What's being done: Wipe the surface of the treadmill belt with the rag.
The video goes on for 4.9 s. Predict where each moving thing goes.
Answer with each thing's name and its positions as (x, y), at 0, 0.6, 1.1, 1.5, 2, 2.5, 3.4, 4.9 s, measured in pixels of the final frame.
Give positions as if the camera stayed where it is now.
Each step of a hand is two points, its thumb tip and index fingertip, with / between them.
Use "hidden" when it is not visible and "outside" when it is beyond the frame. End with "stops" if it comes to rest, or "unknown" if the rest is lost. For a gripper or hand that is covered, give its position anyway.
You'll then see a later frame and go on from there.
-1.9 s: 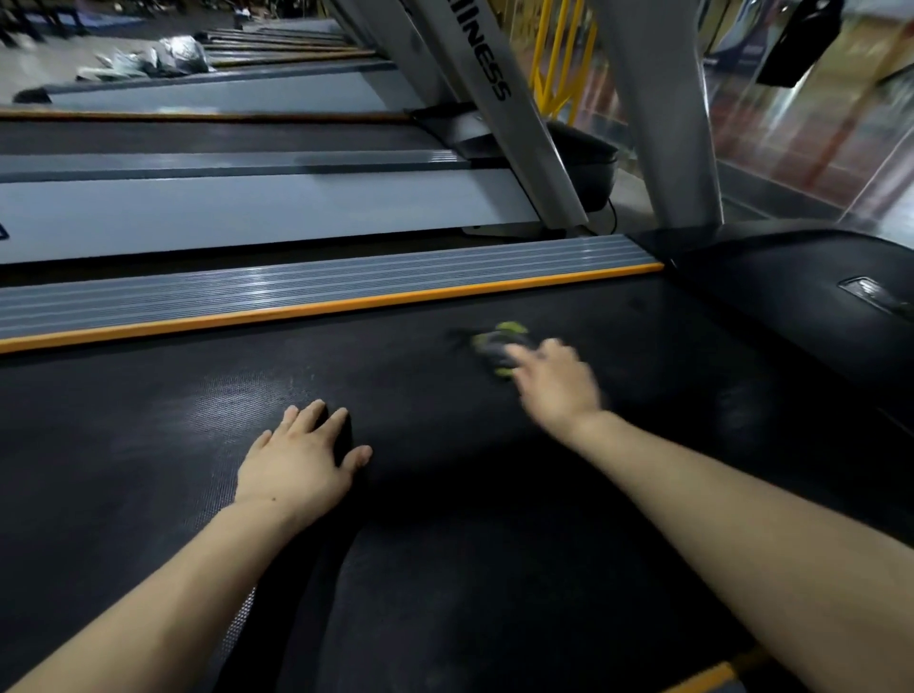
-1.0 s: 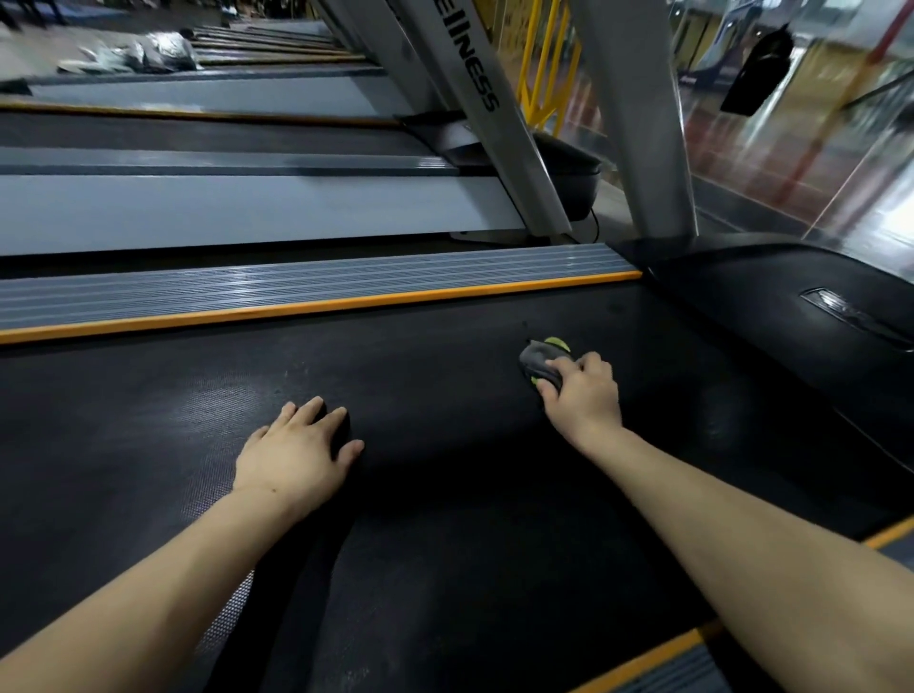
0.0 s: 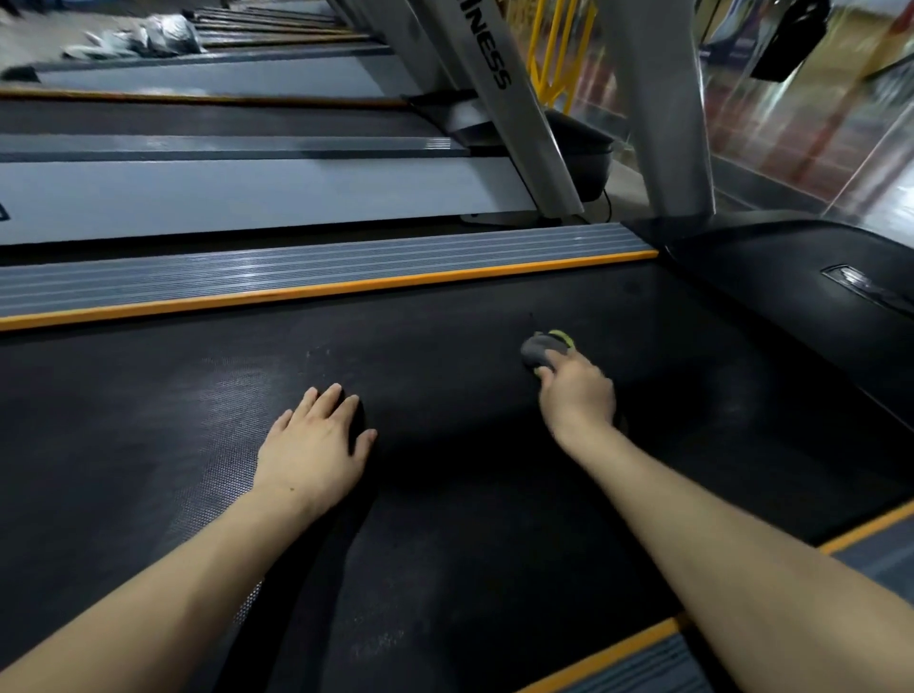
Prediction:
gray rag with green trim: (544, 350) (561, 354) (516, 370) (429, 394) (562, 372) (611, 376) (485, 405) (454, 504)
left hand: (371, 426)/(353, 392) (372, 440)/(359, 408) (363, 453)/(353, 420) (384, 463)/(373, 428) (371, 470)/(363, 433) (371, 479)/(362, 441) (365, 498)/(362, 455) (390, 609)/(384, 589)
right hand: (542, 368)/(542, 360) (566, 371)/(566, 356) (531, 393)/(524, 373) (435, 417)/(436, 394) (559, 383)/(562, 384) (617, 397)/(607, 375) (494, 434)/(483, 412) (488, 522)/(462, 491)

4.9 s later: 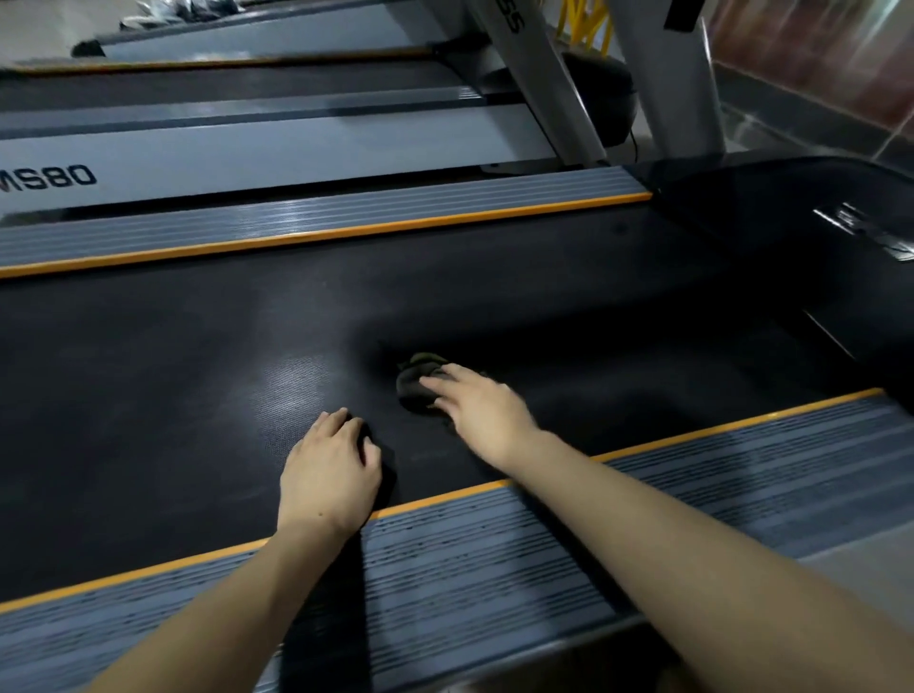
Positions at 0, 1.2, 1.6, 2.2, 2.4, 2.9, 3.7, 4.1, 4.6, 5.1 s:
gray rag with green trim: (418, 384) (414, 407) (522, 369) (569, 369) (434, 410) (556, 379) (365, 426) (351, 380) (346, 286) (318, 255)
left hand: (364, 441)/(365, 435) (367, 445)/(362, 425) (369, 445)/(365, 423) (372, 447)/(366, 425) (370, 447)/(363, 425) (367, 444)/(360, 418) (288, 430)/(291, 397) (263, 398)/(272, 371) (236, 334)/(239, 317) (196, 313)/(200, 301)
right hand: (442, 397)/(426, 377) (441, 419)/(421, 396) (529, 391)/(516, 371) (577, 384)/(571, 374) (454, 437)/(434, 412) (571, 394)/(561, 372) (386, 447)/(372, 424) (371, 401)/(358, 379) (357, 298)/(352, 286) (328, 261)/(326, 257)

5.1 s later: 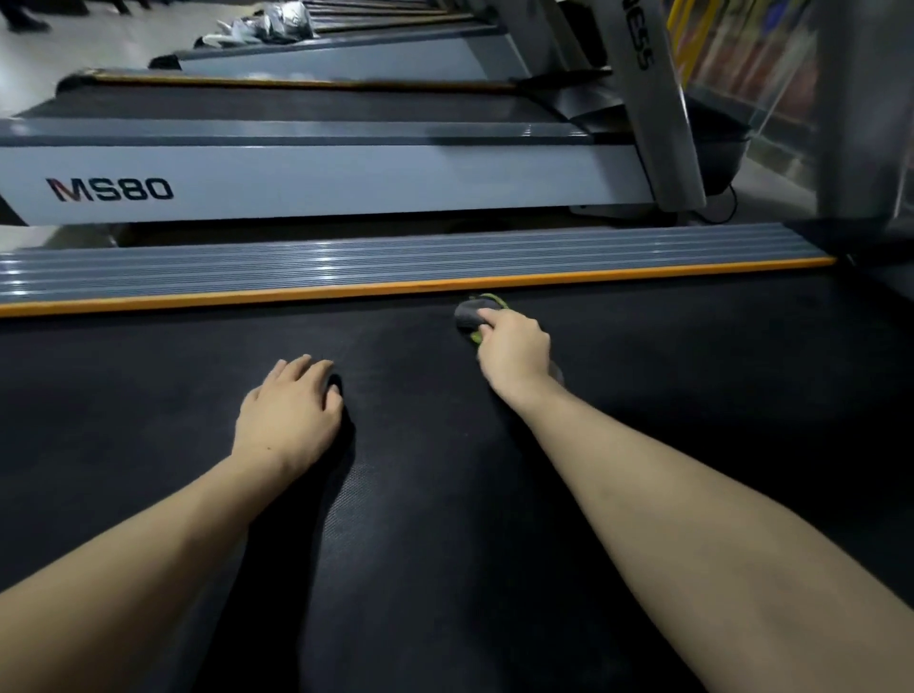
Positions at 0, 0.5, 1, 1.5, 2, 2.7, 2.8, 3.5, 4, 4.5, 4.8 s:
gray rag with green trim: (476, 314) (459, 305) (289, 329) (238, 336) (443, 315) (388, 330) (282, 352) (233, 385) (408, 357) (437, 355) (401, 314)
left hand: (332, 385)/(329, 365) (272, 389)/(278, 375) (240, 397)/(246, 388) (231, 414)/(235, 399) (240, 425)/(245, 410) (228, 441)/(229, 421) (228, 442)/(230, 418) (225, 458)/(222, 436) (217, 461)/(214, 445) (218, 456)/(223, 426) (230, 449)/(235, 430)
right hand: (490, 325)/(481, 317) (466, 319)/(457, 306) (308, 342)/(295, 334) (255, 349)/(246, 350) (445, 328)/(439, 322) (388, 349)/(384, 347) (290, 369)/(293, 369) (242, 401)/(246, 377) (416, 375)/(420, 357) (451, 373)/(451, 349) (414, 321)/(416, 315)

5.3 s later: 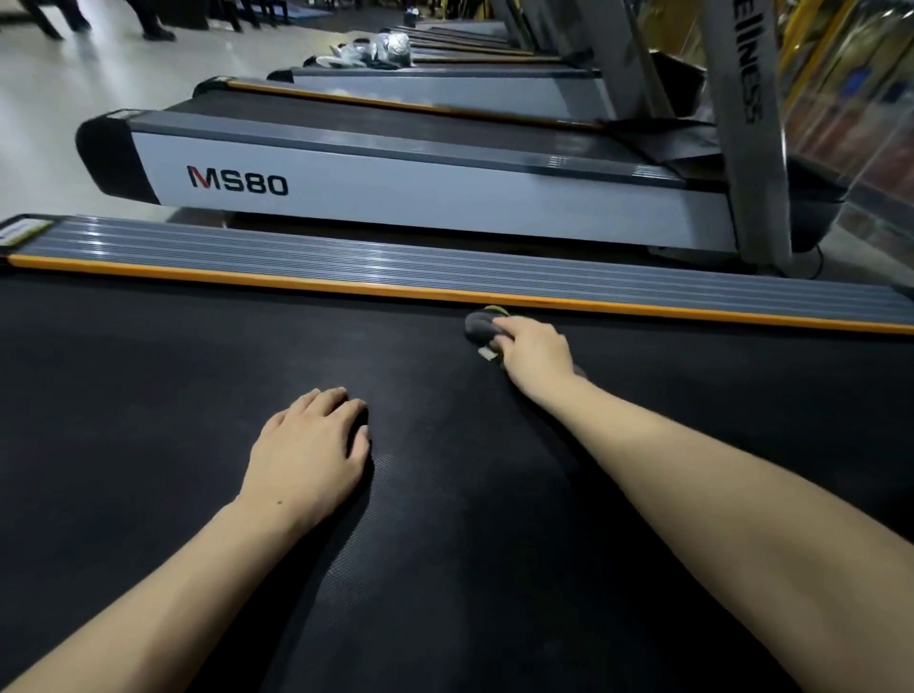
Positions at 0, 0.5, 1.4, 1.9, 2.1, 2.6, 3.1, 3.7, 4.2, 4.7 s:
gray rag with green trim: (486, 327) (377, 393) (629, 407) (506, 417) (640, 427) (366, 453) (613, 446) (455, 465) (585, 476) (359, 514)
left hand: (363, 426)/(363, 406) (340, 442)/(337, 430) (392, 466)/(391, 443) (378, 475)/(376, 456) (397, 488)/(400, 464) (330, 505)/(332, 482) (340, 508)/(342, 474) (332, 537)/(333, 516) (366, 548)/(366, 509) (286, 586)/(288, 543)
right hand: (497, 338)/(491, 326) (402, 407)/(390, 386) (648, 428)/(645, 406) (532, 439)/(521, 411) (660, 451)/(661, 427) (400, 468)/(389, 443) (622, 494)/(624, 455) (481, 488)/(468, 451) (602, 522)/(597, 475) (397, 532)/(381, 493)

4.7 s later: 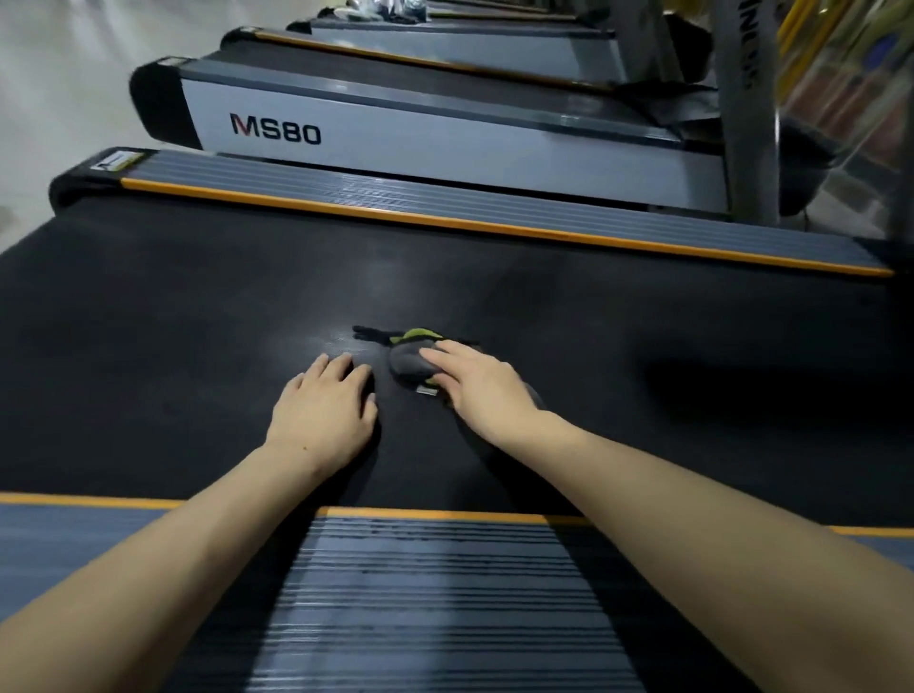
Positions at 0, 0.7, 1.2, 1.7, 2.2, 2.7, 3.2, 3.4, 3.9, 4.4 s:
gray rag with green trim: (414, 360) (523, 372) (520, 389) (480, 410) (656, 434) (554, 437) (467, 443) (458, 438) (380, 422) (369, 415)
left hand: (372, 392)/(366, 376) (396, 402)/(393, 378) (391, 418)/(387, 403) (392, 455)/(390, 435) (404, 457)/(405, 444) (401, 455)/(404, 449) (392, 447)/(395, 435) (391, 449)/(394, 433) (290, 413)/(286, 394) (295, 370)/(299, 349)
right hand: (441, 371)/(428, 349) (535, 395)/(532, 373) (548, 409)/(533, 382) (499, 431)/(486, 407) (682, 458)/(668, 429) (587, 459)/(566, 430) (499, 461)/(475, 431) (491, 450)/(466, 425) (412, 432)/(392, 409) (396, 429)/(381, 410)

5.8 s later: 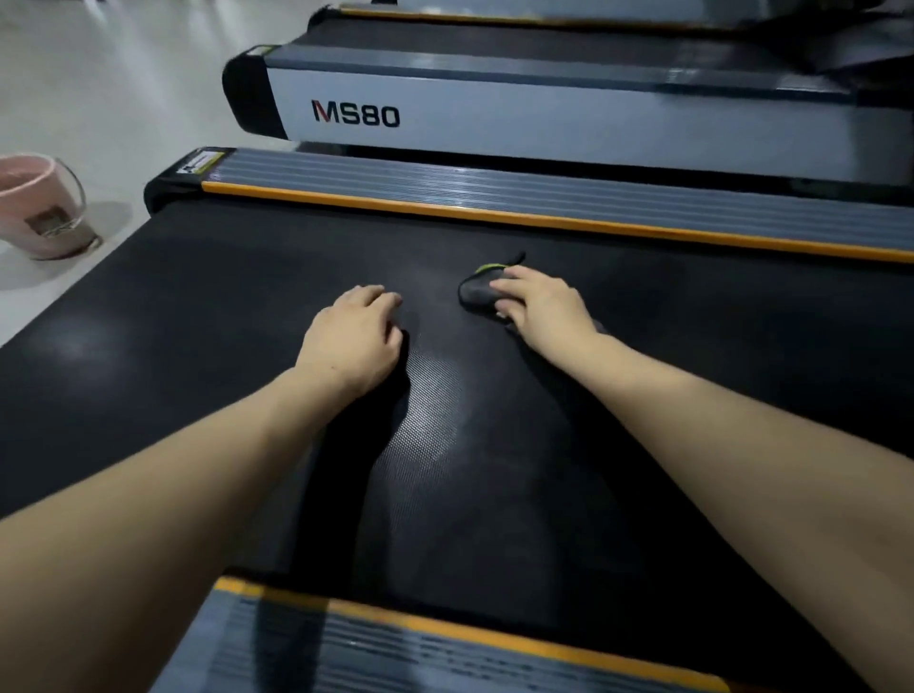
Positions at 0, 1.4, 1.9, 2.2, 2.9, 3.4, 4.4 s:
gray rag with green trim: (484, 290) (500, 264) (440, 235) (555, 240) (543, 238) (486, 240) (425, 233)
left hand: (390, 325)/(393, 300) (408, 289)/(425, 269) (386, 279)/(399, 258) (381, 275)/(387, 260) stops
right hand: (496, 304)/(491, 287) (512, 279)/(507, 270) (443, 247)/(440, 242) (565, 252)/(565, 254) (549, 252)/(547, 253) (496, 256)/(492, 253) (427, 246)/(427, 239)

